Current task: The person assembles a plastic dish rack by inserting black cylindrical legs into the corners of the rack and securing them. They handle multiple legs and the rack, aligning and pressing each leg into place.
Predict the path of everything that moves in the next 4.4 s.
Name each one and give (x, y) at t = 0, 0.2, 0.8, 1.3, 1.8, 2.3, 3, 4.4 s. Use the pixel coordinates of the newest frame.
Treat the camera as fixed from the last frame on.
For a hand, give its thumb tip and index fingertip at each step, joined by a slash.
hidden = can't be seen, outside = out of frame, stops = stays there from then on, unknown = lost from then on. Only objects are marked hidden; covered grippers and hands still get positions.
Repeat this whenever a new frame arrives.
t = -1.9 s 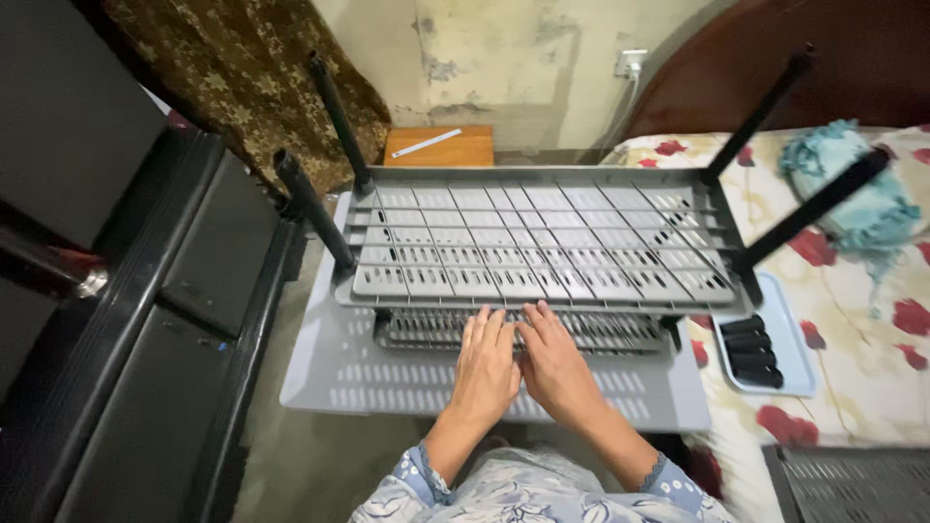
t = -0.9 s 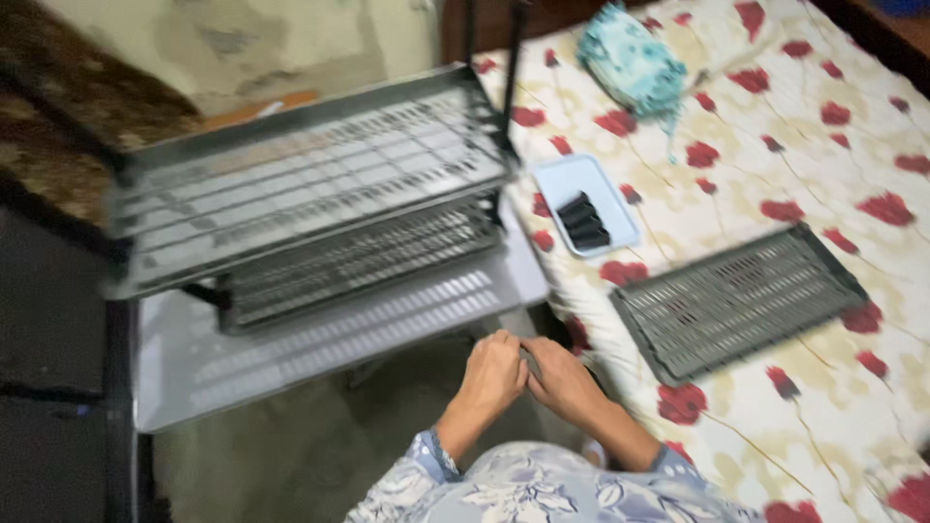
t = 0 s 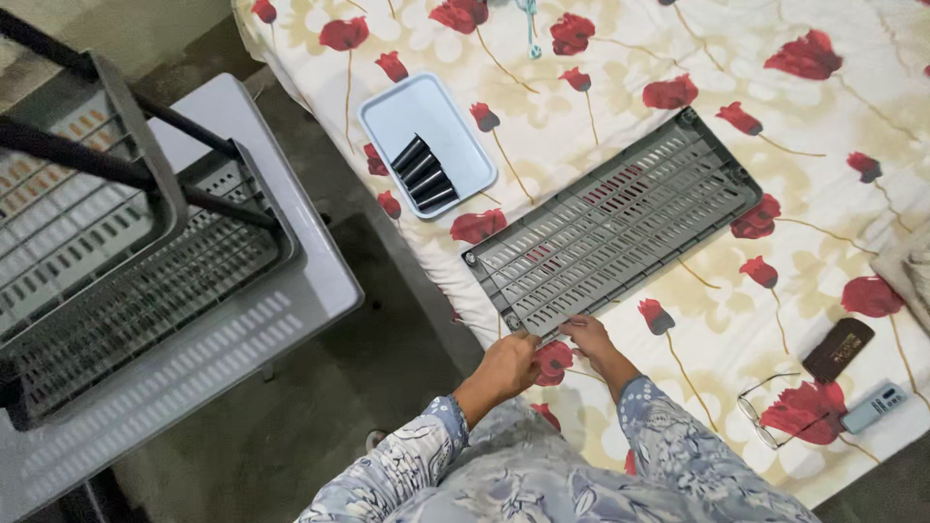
gray slotted plastic rack shelf: (613, 225) (611, 224) (624, 216) (563, 231) (486, 271) (355, 237) outside outside
left hand: (536, 366)/(533, 350) (534, 358)/(535, 342) (537, 366)/(537, 346) (520, 344)/(519, 347) (404, 363)/(408, 360) (128, 495)/(128, 448) outside outside
right hand: (559, 326)/(565, 319) (561, 314)/(570, 315) (576, 280)/(566, 288) (532, 287)/(516, 295) (489, 338)/(465, 344) (435, 322)/(408, 311) outside outside

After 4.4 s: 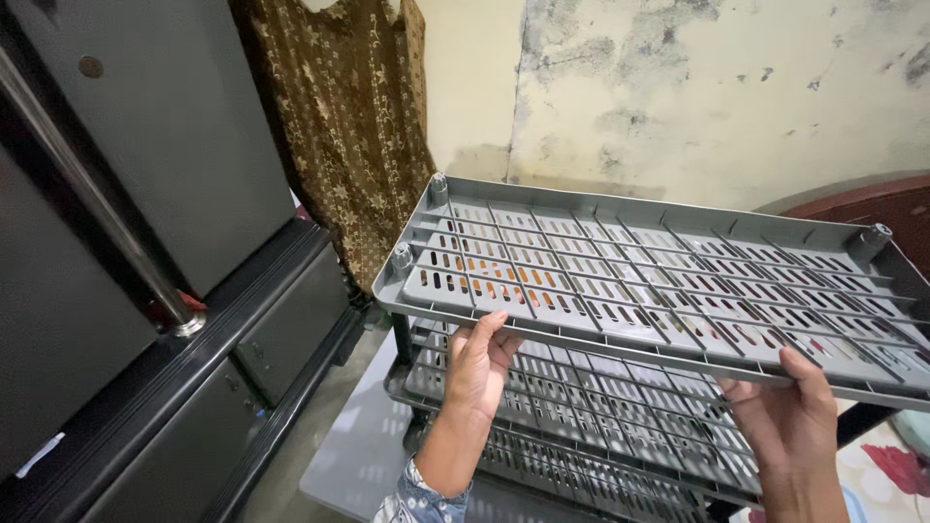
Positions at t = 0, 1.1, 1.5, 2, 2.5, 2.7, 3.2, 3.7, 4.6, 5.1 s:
gray slotted plastic rack shelf: (654, 288) (664, 290) (657, 292) (620, 285) (586, 283) (586, 283) (586, 283) (590, 302) (642, 331) (669, 330)
left hand: (497, 317)/(498, 306) (506, 319)/(514, 309) (530, 324)/(537, 312) (541, 325)/(549, 330) (750, 436)/(748, 426) (786, 455)/(797, 438) (866, 466)/(898, 442) (926, 480)/outside (902, 481)/outside (899, 483)/outside
right hand: (787, 355)/(765, 323) (792, 360)/(765, 329) (769, 374)/(727, 360) (826, 434)/(816, 405) outside outside outside (904, 470)/(921, 427) (852, 458)/(847, 432) (851, 457)/(839, 425)

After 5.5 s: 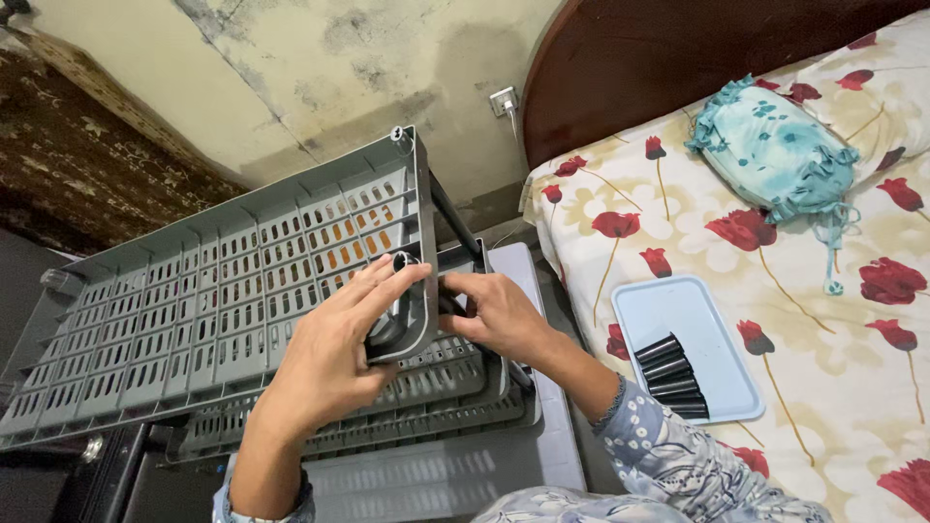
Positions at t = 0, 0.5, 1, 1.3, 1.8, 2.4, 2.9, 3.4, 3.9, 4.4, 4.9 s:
gray slotted plastic rack shelf: (225, 298) (221, 300) (227, 301) (226, 300) (225, 315) (231, 323) (232, 327) (233, 327) (238, 321) (241, 316) (237, 308)
left hand: (389, 373)/(421, 268) (461, 356)/(393, 245) (426, 349)/(399, 251) (436, 342)/(398, 254) (392, 174)/(380, 164) (409, 154)/(396, 157) (408, 148)/(396, 158) (410, 144)/(395, 159) (380, 129)/(381, 125) (398, 148)/(402, 157) (392, 151)/(391, 147)
right hand: (437, 323)/(438, 292) (435, 323)/(430, 292) (430, 330)/(426, 296) (444, 338)/(428, 299) (434, 209)/(434, 179) (422, 206)/(418, 185) (418, 200)/(417, 184) (420, 201)/(418, 183) (403, 148)/(396, 138) (417, 141)/(408, 147) (416, 153)/(405, 128)

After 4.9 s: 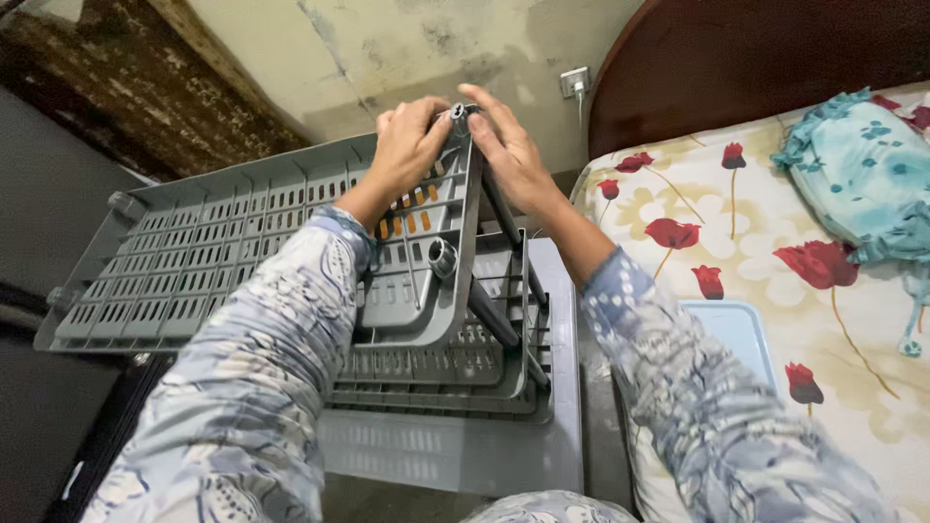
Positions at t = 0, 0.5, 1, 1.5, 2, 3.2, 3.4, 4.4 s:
gray slotted plastic rack shelf: (262, 247) (273, 226) (286, 220) (280, 222) (258, 236) (249, 230) (251, 219) (282, 256)
left hand: (447, 112)/(448, 108) (460, 364)/(435, 213) (409, 317)/(424, 205) (411, 310)/(423, 199) (412, 308)/(422, 210) (412, 327)/(402, 235) (410, 322)/(405, 234) (435, 152)/(407, 120)
right hand: (471, 117)/(464, 88) (476, 248)/(425, 187) (458, 304)/(456, 230) (441, 296)/(433, 260) (446, 294)/(438, 259) (421, 242)/(401, 223) (419, 234)/(401, 216) (433, 126)/(418, 116)

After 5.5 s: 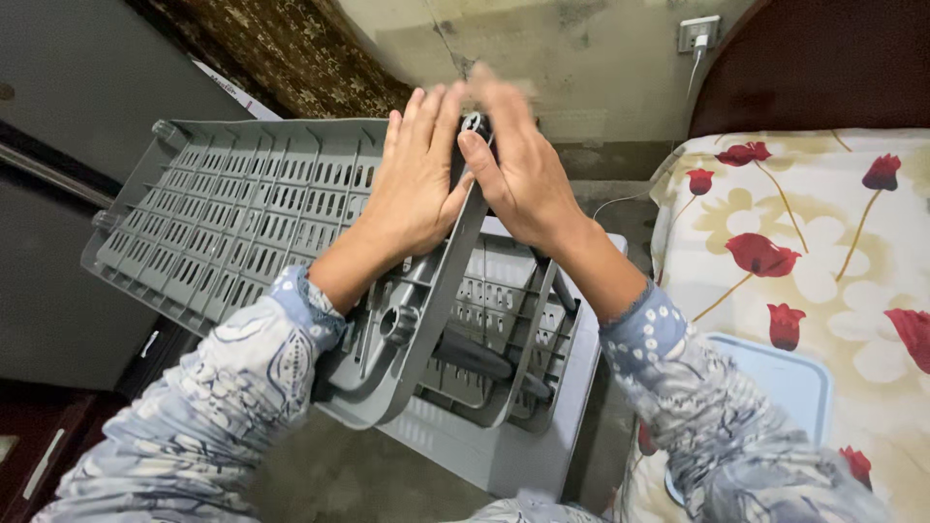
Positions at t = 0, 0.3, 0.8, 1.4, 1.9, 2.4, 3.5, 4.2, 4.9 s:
gray slotted plastic rack shelf: (283, 240) (276, 223) (276, 223) (276, 223) (276, 223) (276, 223) (172, 128) (140, 117) (72, 103)
left hand: (481, 166)/(454, 85) (461, 183)/(429, 113) (407, 270)/(403, 224) (88, 336)/(85, 283) (4, 345)/outside (6, 253)/(13, 243) (80, 181)/(104, 149) (64, 182)/(74, 155) (63, 179)/(70, 149)
right hand: (465, 139)/(476, 84) (504, 245)/(506, 194) (445, 301)/(435, 280) (67, 363)/(60, 307) outside outside (29, 193)/outside (50, 207)/(29, 113) (49, 207)/(24, 115)

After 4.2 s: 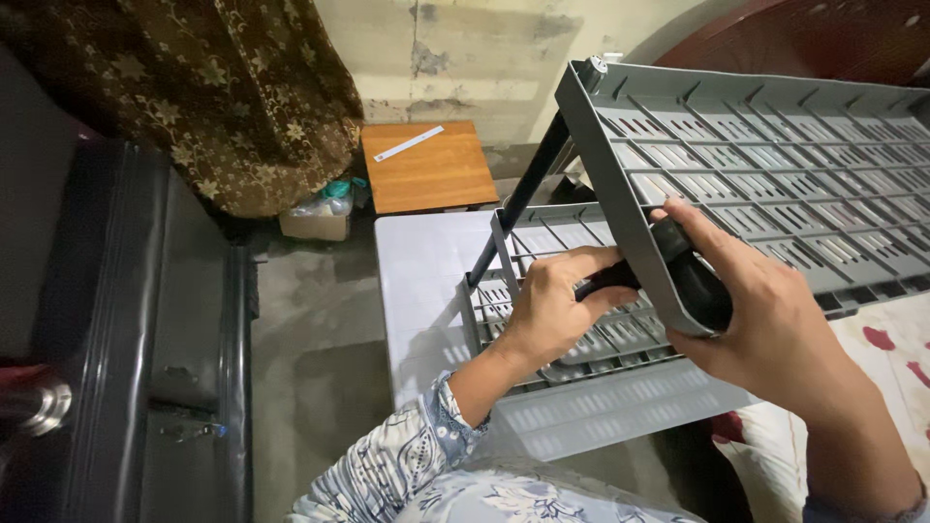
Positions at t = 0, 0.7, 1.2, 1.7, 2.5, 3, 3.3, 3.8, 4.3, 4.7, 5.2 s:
gray slotted plastic rack shelf: (777, 186) (782, 178) (801, 173) (844, 195) (842, 182) (841, 182) (840, 180) (831, 188) (822, 195) (811, 196) (818, 207)
left hand: (631, 298)/(627, 254) (629, 295)/(625, 246) (624, 280)/(630, 229) (588, 195)/(585, 178) (602, 115)/(597, 82) (604, 117)/(594, 89) (602, 122)/(594, 96) (597, 125)/(592, 94) (577, 56)/(588, 54) (594, 79)/(607, 84) (594, 93)/(587, 104)
right hand: (679, 334)/(675, 200) (676, 336)/(678, 203) (648, 320)/(681, 195) (702, 123)/(687, 78) (587, 55)/(602, 58) (592, 38)/(613, 60) (590, 36)/(609, 61) (599, 41)/(614, 70) (598, 27)/(581, 49) (603, 10)/(565, 40) (578, 48)/(574, 58)

